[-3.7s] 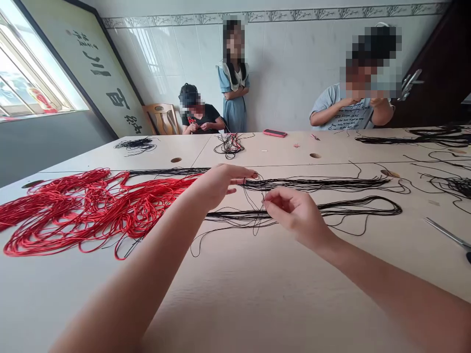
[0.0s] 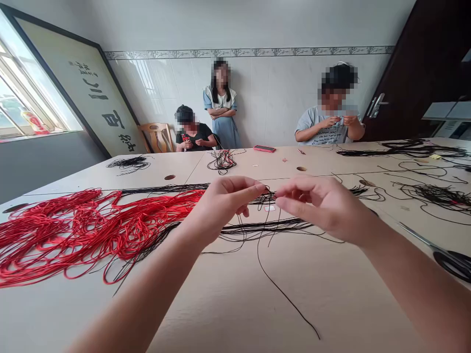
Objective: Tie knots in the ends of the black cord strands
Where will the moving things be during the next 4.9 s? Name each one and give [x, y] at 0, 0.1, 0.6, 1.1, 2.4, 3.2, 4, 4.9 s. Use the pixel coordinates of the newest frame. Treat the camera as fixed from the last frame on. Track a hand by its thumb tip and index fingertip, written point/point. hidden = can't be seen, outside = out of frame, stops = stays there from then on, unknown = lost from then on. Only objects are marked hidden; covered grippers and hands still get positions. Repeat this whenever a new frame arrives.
single black cord strand: [268, 199] [267, 199] [258, 190] [255, 188] [267, 190] [274, 202] [265, 200] [273, 199]
left hand: [266, 188]/[265, 194] [266, 188]/[265, 195] [260, 185]/[257, 191] [253, 185]/[251, 188] [268, 187]/[263, 195] [276, 203]/[273, 213] [268, 190]/[267, 198] [276, 199]/[272, 210]
right hand: [278, 202]/[276, 204] [274, 206]/[275, 211] [316, 186]/[317, 198] [319, 208]/[327, 221] [279, 188]/[279, 198] [293, 185]/[293, 194] [267, 203]/[268, 212] [281, 189]/[280, 197]

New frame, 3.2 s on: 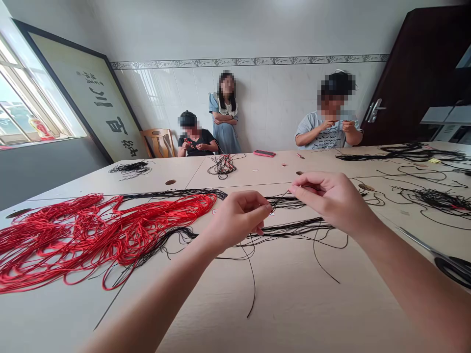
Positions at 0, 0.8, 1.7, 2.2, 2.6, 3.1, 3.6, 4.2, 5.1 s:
left hand: [275, 209]/[272, 218] [267, 196]/[266, 203] [274, 204]/[270, 215] [277, 217]/[277, 224] [271, 205]/[269, 213] [273, 204]/[270, 211] [274, 206]/[271, 213] [273, 206]/[271, 213] [267, 198]/[266, 204]
right hand: [292, 190]/[292, 199] [266, 208]/[268, 217] [280, 195]/[279, 203] [282, 200]/[281, 207] [283, 211]/[286, 226] [280, 200]/[274, 209] [276, 203]/[272, 211] [272, 212]/[273, 212] [306, 227]/[295, 232]

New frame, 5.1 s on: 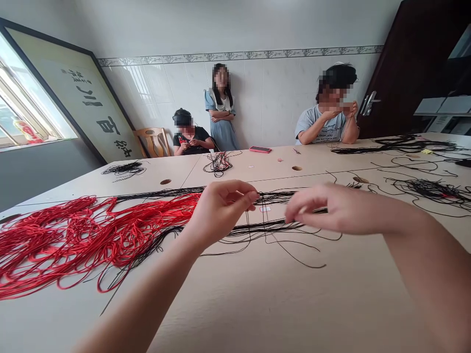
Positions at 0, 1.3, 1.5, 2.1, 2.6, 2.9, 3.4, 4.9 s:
single black cord strand: [261, 200] [264, 210] [260, 201] [230, 186] [244, 196] [265, 208] [268, 226] [254, 216]
left hand: [259, 195]/[258, 201] [262, 206]/[266, 213] [254, 201]/[259, 207] [230, 183]/[229, 186] [247, 188]/[245, 193] [263, 209]/[261, 217] [269, 227]/[266, 237] [252, 211]/[253, 223]
right hand: [298, 222]/[288, 227] [282, 220]/[294, 222] [275, 198]/[275, 203] [333, 161]/[331, 165] [305, 218]/[295, 212] [271, 219]/[265, 215] [272, 220]/[274, 230] [275, 238]/[277, 244]

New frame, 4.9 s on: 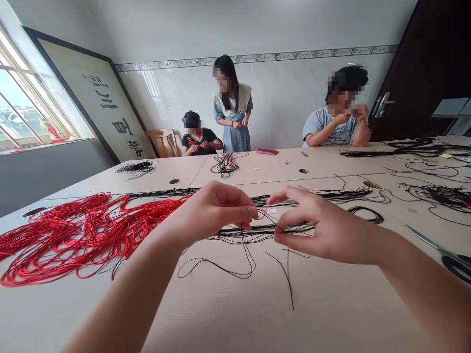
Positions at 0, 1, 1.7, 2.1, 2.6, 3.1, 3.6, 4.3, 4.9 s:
single black cord strand: [261, 217] [254, 216] [251, 221] [259, 218] [268, 222] [276, 233] [273, 229] stops
left hand: [260, 211]/[260, 223] [259, 210]/[256, 218] [252, 209]/[250, 215] [256, 208]/[255, 214] [266, 216]/[265, 220] [275, 230]/[273, 237] [273, 225]/[268, 232] [274, 222]/[269, 231] [276, 222]/[271, 229]
right hand: [281, 239]/[283, 245] [319, 235]/[316, 236] unknown

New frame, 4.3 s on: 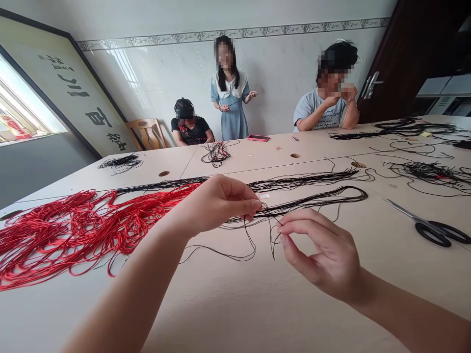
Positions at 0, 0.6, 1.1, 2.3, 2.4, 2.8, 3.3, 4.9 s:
single black cord strand: [265, 210] [266, 210] [259, 201] [272, 211] [272, 211] [275, 219] [269, 221] [240, 190]
left hand: [264, 205]/[259, 214] [265, 204]/[262, 211] [258, 197]/[256, 205] [272, 207]/[270, 215] [274, 210]/[271, 216] [282, 216]/[278, 225] [272, 215]/[269, 225] [241, 178]/[239, 184]
right hand: [288, 240]/[281, 238] [289, 246]/[285, 245] [307, 212]/[309, 216] [280, 227]/[278, 228] [281, 228]/[277, 228] [279, 226]/[270, 225] [275, 224]/[264, 223] unknown

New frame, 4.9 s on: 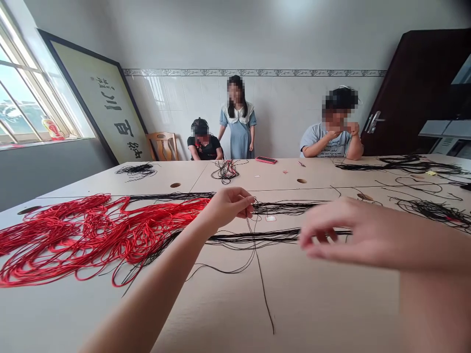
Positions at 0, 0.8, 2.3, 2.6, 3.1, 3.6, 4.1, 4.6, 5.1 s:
left hand: [257, 199]/[254, 205] [263, 201]/[259, 211] [258, 197]/[252, 206] [259, 198]/[254, 208] [263, 202]/[259, 211] [262, 201]/[258, 212] [262, 211]/[259, 220] [260, 208]/[257, 215] [260, 209]/[256, 216]

